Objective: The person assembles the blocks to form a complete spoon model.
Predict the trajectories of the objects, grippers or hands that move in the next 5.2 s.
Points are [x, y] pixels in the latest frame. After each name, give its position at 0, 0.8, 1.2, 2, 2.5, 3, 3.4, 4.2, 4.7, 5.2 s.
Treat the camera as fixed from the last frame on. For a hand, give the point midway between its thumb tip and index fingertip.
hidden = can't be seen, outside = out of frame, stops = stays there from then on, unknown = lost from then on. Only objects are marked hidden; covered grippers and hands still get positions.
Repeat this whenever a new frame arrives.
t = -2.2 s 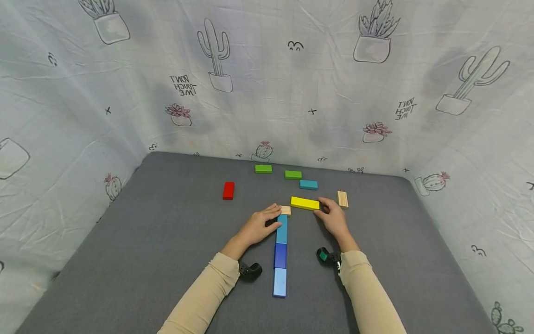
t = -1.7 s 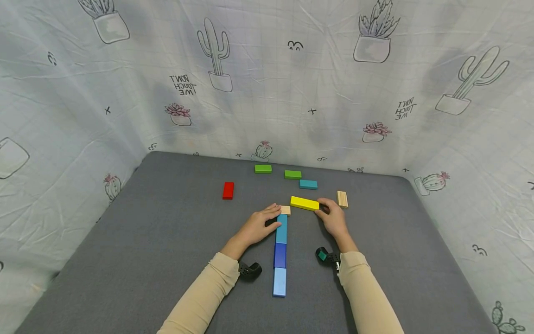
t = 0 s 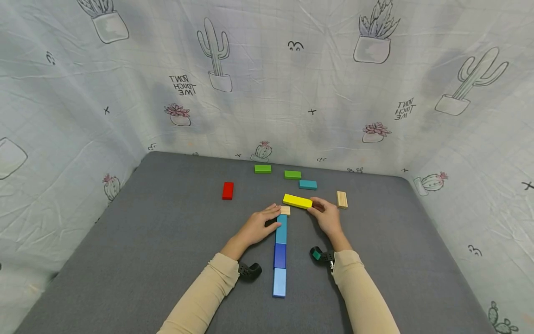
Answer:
long yellow block: [298, 201] [284, 200] stops
right hand: [307, 204] [294, 200] [292, 202] [291, 203] [291, 203] [294, 203] [305, 202] [336, 197] [342, 199] [342, 200]

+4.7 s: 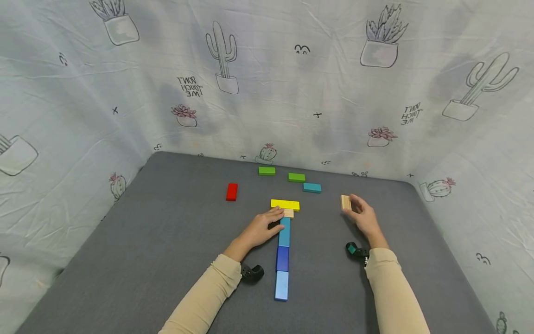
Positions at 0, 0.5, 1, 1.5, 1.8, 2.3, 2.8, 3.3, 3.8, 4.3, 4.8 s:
plain wooden block: [346, 202] [346, 203] [345, 204] [344, 203] [337, 203] [318, 201] [306, 196] [302, 193] stops
right hand: [346, 202] [346, 203] [346, 205] [345, 205] [338, 204] [318, 201] [305, 195] [301, 192] stops

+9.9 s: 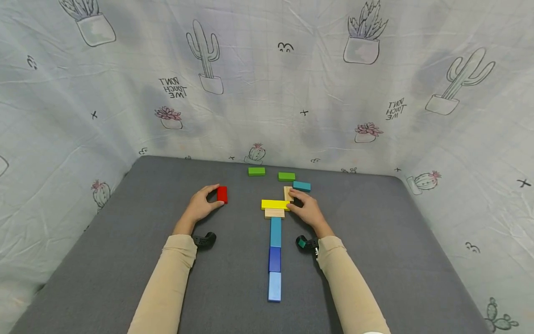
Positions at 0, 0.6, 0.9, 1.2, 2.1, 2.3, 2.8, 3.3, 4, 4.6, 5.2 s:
red block: [222, 195] [222, 192] [227, 192] [238, 193] [258, 190] [258, 190] [260, 191] stops
left hand: [217, 194] [217, 192] [223, 192] [234, 192] [255, 190] [254, 189] [256, 189] [257, 191] [257, 191] [257, 192] [264, 199]

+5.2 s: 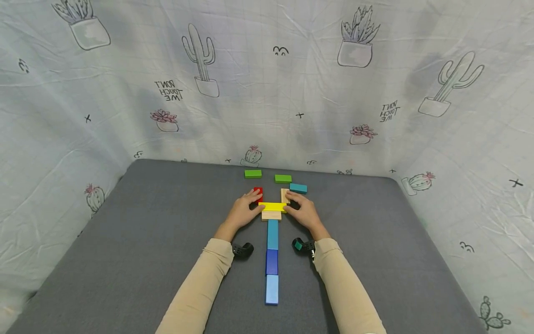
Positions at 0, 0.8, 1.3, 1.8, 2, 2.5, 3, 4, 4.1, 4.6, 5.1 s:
short teal block: [299, 188] [299, 188] [299, 188] [299, 188] [299, 188] [298, 188] [299, 188] [290, 190] [288, 190] [276, 192] [272, 194]
right hand: [282, 201] [286, 197] [297, 193] [303, 190] [303, 189] [303, 188] [303, 189] [295, 191] [293, 191] [281, 192] [276, 194]

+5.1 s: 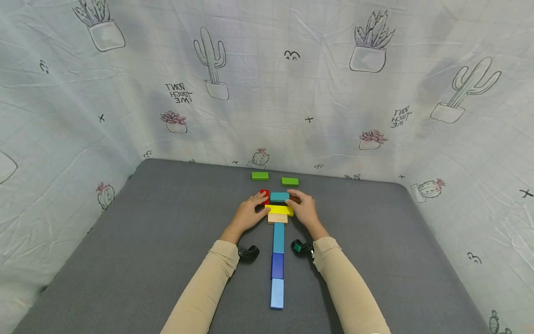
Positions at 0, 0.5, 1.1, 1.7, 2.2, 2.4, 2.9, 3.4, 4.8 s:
right hand: [284, 197] [282, 199] [282, 201] [282, 201] [290, 195] [294, 193] [297, 189] [297, 186] [295, 185]

